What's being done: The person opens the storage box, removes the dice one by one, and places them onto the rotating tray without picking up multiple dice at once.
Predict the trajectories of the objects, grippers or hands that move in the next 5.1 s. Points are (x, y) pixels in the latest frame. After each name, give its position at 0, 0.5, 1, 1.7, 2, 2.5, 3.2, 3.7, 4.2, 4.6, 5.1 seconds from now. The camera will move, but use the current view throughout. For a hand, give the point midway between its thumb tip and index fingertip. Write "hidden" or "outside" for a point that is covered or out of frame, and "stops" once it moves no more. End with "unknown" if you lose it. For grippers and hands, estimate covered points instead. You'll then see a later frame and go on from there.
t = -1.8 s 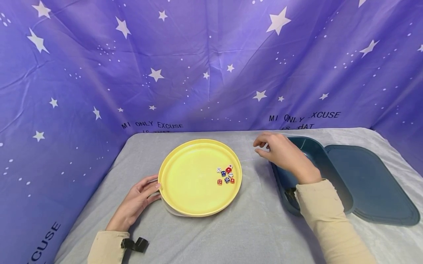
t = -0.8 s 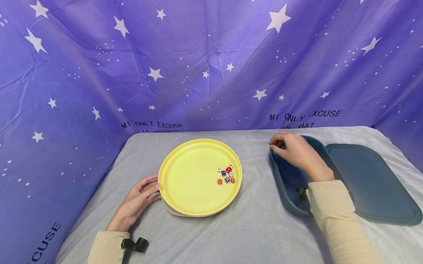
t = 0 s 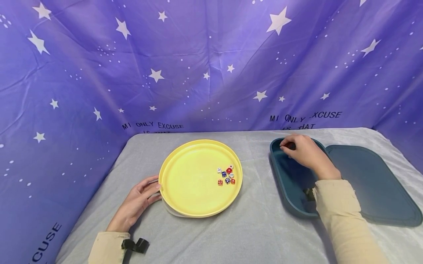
small white die: hidden (290, 156) (290, 156) (290, 156) (289, 155) (290, 155) (289, 157) (288, 154) (287, 151) (285, 149) (279, 145)
right hand: (285, 149) (289, 149) (292, 151) (292, 153) (292, 153) (293, 155) (294, 157) (291, 153) (290, 151) (288, 148) (283, 144)

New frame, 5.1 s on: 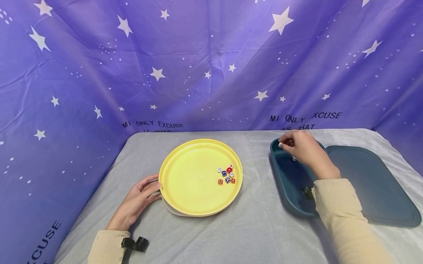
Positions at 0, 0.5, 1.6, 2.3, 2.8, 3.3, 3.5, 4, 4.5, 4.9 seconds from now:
small white die: (280, 144) (276, 142) (260, 150) (253, 152) (247, 156) (239, 161) (236, 164) (228, 169) (222, 173) (221, 175)
right hand: (284, 144) (280, 143) (264, 150) (256, 152) (250, 156) (241, 162) (238, 164) (230, 170) (224, 174) (223, 176)

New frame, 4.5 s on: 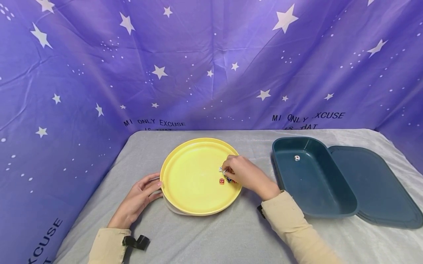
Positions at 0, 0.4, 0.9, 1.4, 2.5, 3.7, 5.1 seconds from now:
right hand: (226, 174) (225, 176) (224, 176) (226, 174) (240, 162) (261, 152) (279, 153)

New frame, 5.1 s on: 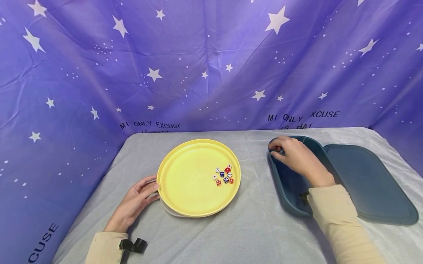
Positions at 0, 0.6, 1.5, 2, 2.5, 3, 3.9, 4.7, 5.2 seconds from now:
small white die: hidden hidden hidden (293, 157) (292, 158) (292, 158) (288, 151) (279, 146) (271, 146)
right hand: (274, 153) (282, 152) (291, 154) (294, 156) (295, 159) (295, 159) (289, 152) (280, 146) (272, 146)

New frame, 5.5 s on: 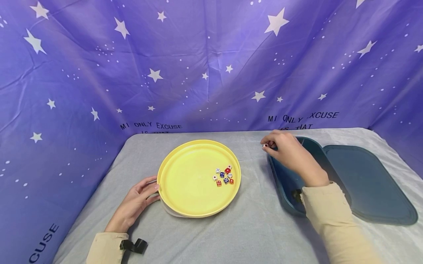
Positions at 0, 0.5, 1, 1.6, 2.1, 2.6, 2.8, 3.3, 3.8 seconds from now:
small white die: (265, 146) (256, 149) (247, 153) (237, 162) (229, 169) (221, 174) (219, 175) stops
right hand: (266, 147) (257, 150) (249, 155) (237, 164) (229, 170) (224, 174) stops

